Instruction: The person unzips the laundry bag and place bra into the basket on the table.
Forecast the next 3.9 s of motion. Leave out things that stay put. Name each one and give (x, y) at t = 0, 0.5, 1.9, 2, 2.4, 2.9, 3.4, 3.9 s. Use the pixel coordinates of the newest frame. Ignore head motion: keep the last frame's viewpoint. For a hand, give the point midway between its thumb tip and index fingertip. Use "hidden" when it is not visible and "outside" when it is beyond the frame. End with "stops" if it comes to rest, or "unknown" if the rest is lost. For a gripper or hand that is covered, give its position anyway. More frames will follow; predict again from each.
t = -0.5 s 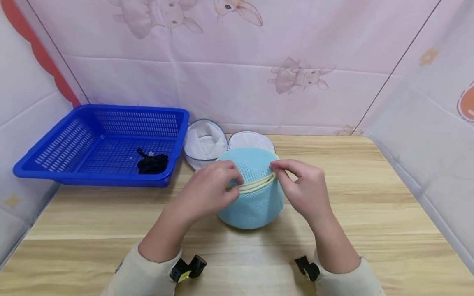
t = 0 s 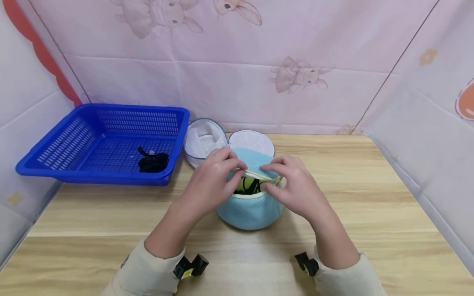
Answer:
yellow bra with black straps: (249, 185) (249, 185) (258, 182) (257, 182) (242, 168) (184, 138) (130, 135) (136, 156)
left hand: (241, 173) (244, 189) (253, 182) (252, 183) (243, 157) (185, 128) (128, 130) (135, 149)
right hand: (260, 177) (296, 156) (274, 201) (274, 200) (277, 191) stops

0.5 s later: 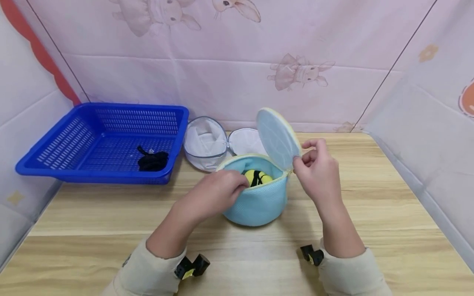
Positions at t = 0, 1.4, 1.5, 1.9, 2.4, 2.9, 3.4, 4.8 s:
yellow bra with black straps: (257, 178) (258, 181) (257, 180) (241, 167) (183, 137) (129, 134) (135, 155) (132, 157)
left hand: (244, 188) (253, 181) (252, 181) (242, 155) (184, 127) (127, 130) (134, 148) (260, 198)
right hand: (296, 154) (274, 199) (274, 198) (277, 190) (276, 188) (275, 188) (275, 188) (268, 194)

